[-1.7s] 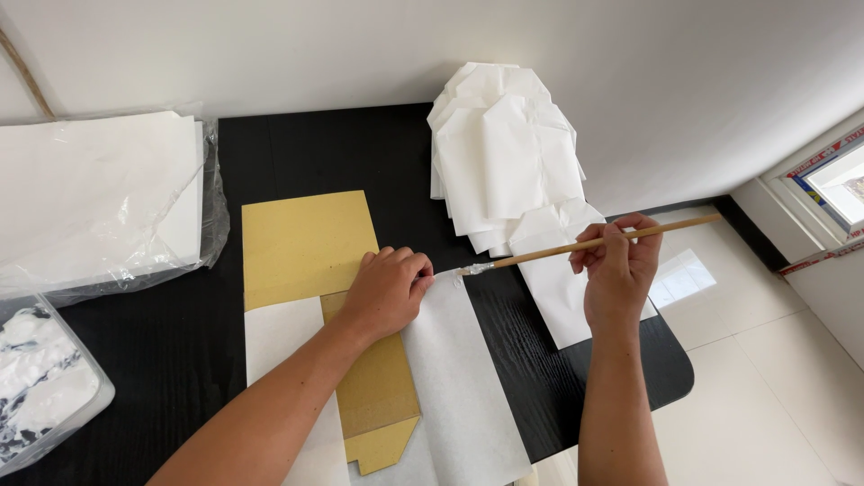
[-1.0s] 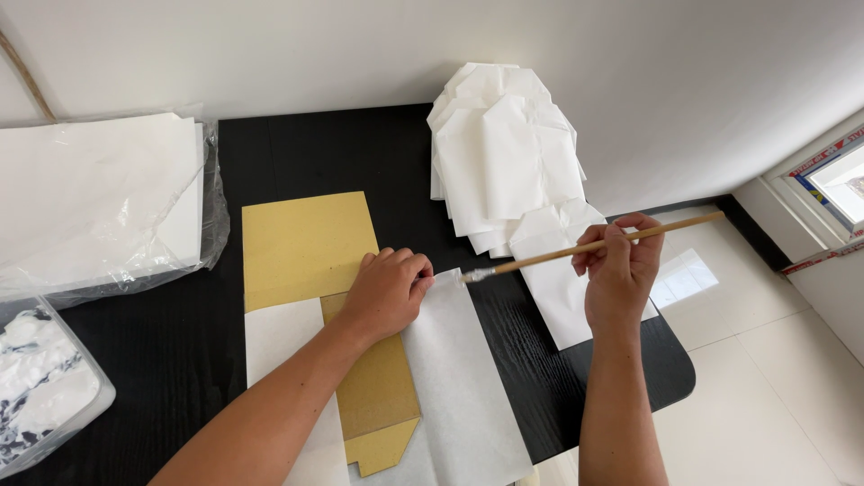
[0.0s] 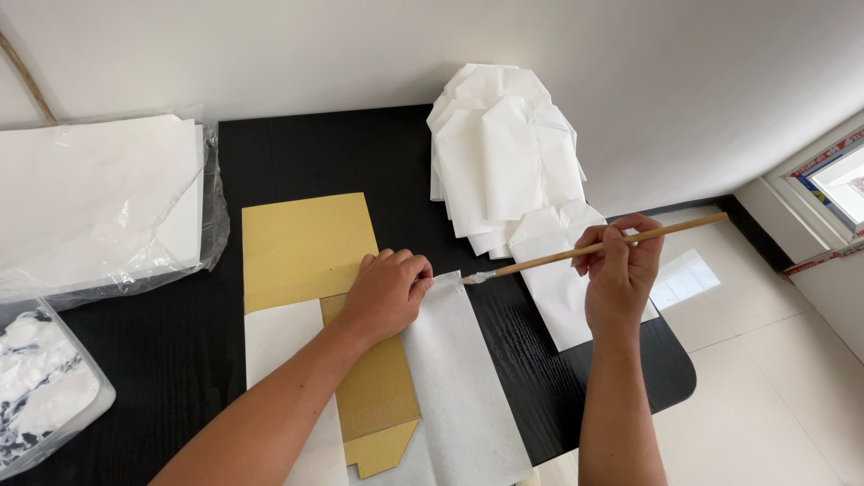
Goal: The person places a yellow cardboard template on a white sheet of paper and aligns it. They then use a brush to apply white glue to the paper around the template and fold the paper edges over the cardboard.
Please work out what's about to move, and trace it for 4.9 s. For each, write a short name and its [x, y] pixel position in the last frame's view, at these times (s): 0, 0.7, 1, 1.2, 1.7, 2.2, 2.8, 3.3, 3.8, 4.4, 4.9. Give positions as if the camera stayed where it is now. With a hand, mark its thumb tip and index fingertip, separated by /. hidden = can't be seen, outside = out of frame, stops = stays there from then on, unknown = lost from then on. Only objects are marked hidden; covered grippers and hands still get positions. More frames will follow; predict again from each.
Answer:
long wooden glue brush: [593, 248] [585, 247] [588, 246] [586, 247] [595, 248] [592, 248] [605, 356] [574, 368] [582, 378] [585, 380] [555, 363]
right hand: [615, 234]/[618, 221] [611, 233]/[616, 220] [614, 232]/[620, 219] [609, 232]/[614, 219] [620, 234]/[626, 220] [611, 232]/[615, 220] [598, 347]/[613, 347] [554, 360]/[566, 353] [558, 372]/[568, 361] [553, 366]/[545, 358] [527, 352]/[525, 347]

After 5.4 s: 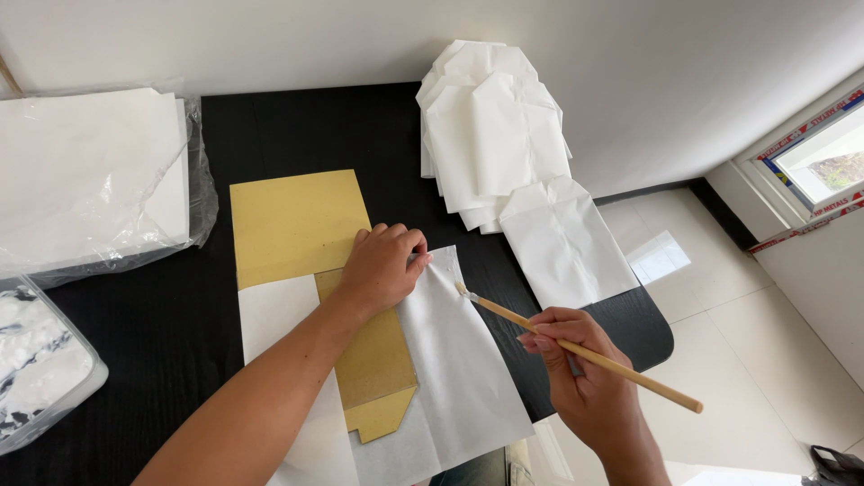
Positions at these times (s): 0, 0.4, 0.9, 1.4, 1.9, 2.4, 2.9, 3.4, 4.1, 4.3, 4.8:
long wooden glue brush: [574, 348] [605, 343] [570, 329] [597, 342] [592, 331] [591, 337] [586, 339] [597, 335] [622, 353] [621, 358] [591, 432]
left hand: [426, 256]/[419, 258] [443, 277]/[420, 257] stops
right hand: [543, 340]/[543, 336] [564, 330]/[568, 321] [537, 319]/[541, 313] [555, 331]/[558, 330] [550, 322]/[547, 324] [558, 331]/[558, 327] [562, 336]/[563, 328] [573, 334]/[570, 332] [583, 337]/[596, 340] [581, 343]/[591, 342] [583, 442]/[603, 441]

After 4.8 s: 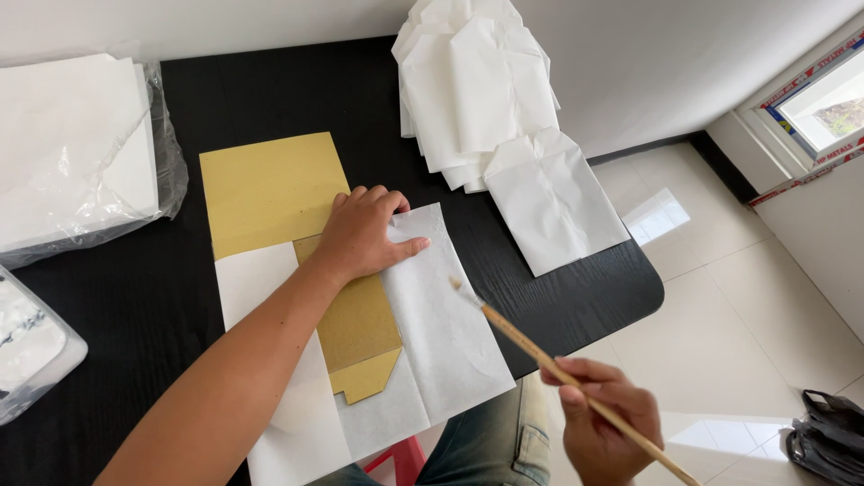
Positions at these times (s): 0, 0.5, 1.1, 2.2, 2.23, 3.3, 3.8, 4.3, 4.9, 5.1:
long wooden glue brush: [574, 385] [535, 378] [525, 372] [643, 343] [645, 341] [634, 326] [600, 319] [645, 309] [625, 282] [532, 224]
right hand: [566, 395]/[587, 392] [532, 378]/[536, 371] [517, 380]/[528, 382] [578, 336]/[589, 327] [576, 335]/[586, 325] [567, 323]/[575, 314] [545, 309]/[548, 302] [560, 299]/[572, 288] [549, 281]/[564, 274] [469, 229]/[475, 225]

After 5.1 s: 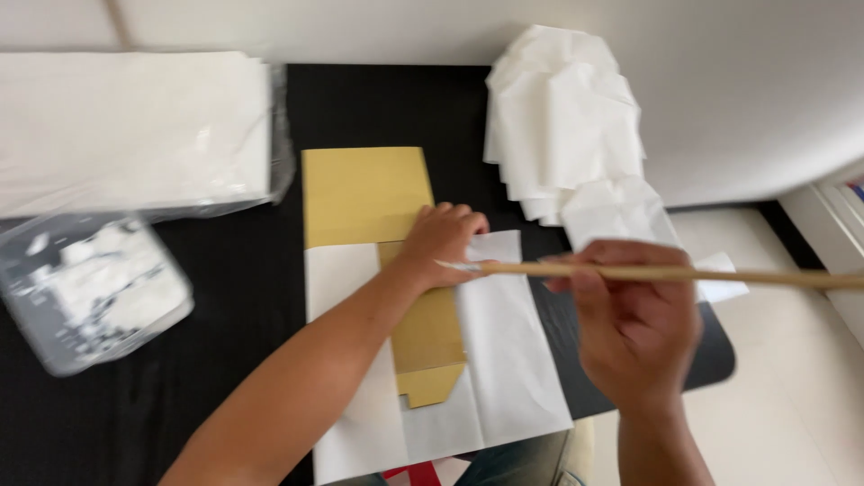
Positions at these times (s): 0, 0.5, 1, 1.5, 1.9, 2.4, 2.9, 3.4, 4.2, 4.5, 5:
long wooden glue brush: [648, 273] [121, 148] [30, 159] [203, 94] [747, 370] [735, 402] [742, 387] [749, 393] [709, 419] [757, 475] outside
left hand: [497, 267]/[481, 236] [484, 238]/[482, 241] [479, 238]/[484, 231] [488, 249]/[484, 241] [481, 237]/[477, 235] [476, 241]/[472, 243] stops
right hand: [581, 266]/[584, 263] [96, 206]/[103, 194] [37, 220]/[35, 204] [179, 139]/[176, 105] [726, 363]/[741, 350] [669, 378]/[682, 371] [657, 371]/[671, 363] [655, 375]/[672, 369] [630, 395]/[643, 389] [664, 429]/[687, 427] [659, 453]/[678, 460]

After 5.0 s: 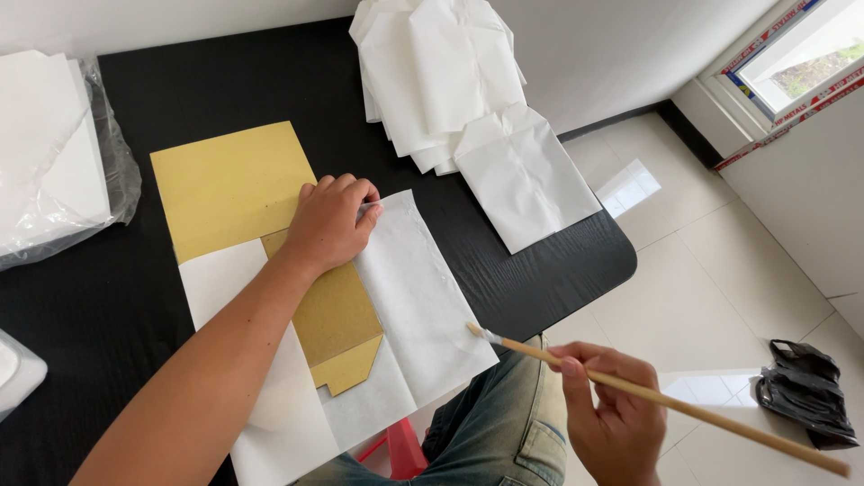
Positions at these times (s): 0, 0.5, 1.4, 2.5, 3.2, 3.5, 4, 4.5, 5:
long wooden glue brush: [632, 389] [629, 419] [666, 422] [630, 427] [675, 421] [409, 293] outside outside [116, 120]
left hand: [374, 208]/[373, 210] [374, 208]/[372, 208] [376, 207]/[372, 210] [376, 207]/[371, 209] [380, 205]/[376, 204] [389, 198]/[386, 195] [379, 204]/[382, 202] [374, 202]/[380, 202] [384, 195]/[386, 196]
right hand: [571, 367]/[588, 368] [573, 392]/[591, 395] [605, 403]/[618, 401] [592, 413]/[621, 431] [649, 415]/[697, 430] [333, 309]/[346, 293] outside outside [85, 145]/[103, 120]

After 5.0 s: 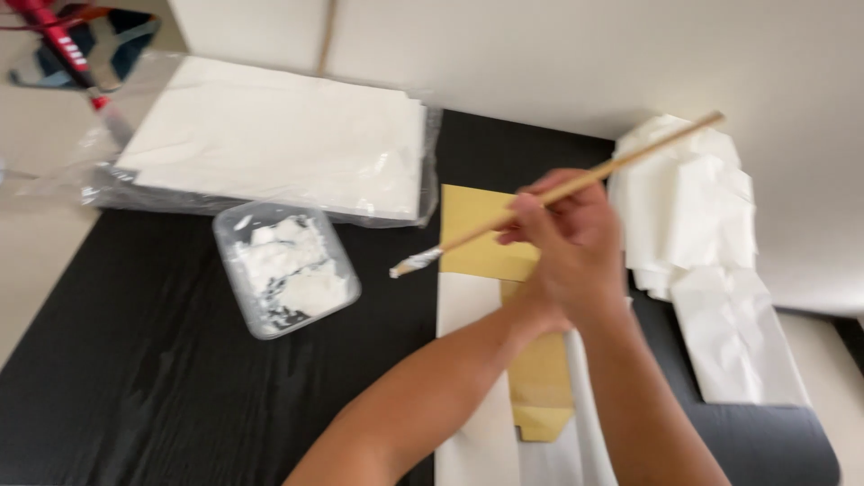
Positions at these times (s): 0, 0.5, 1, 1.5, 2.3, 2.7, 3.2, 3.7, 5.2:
long wooden glue brush: [553, 194] outside outside outside outside outside outside outside outside
left hand: [602, 294]/[601, 294] [597, 309]/[586, 295] stops
right hand: [526, 201]/[541, 190] outside outside outside outside outside outside outside [796, 463]/[827, 473]

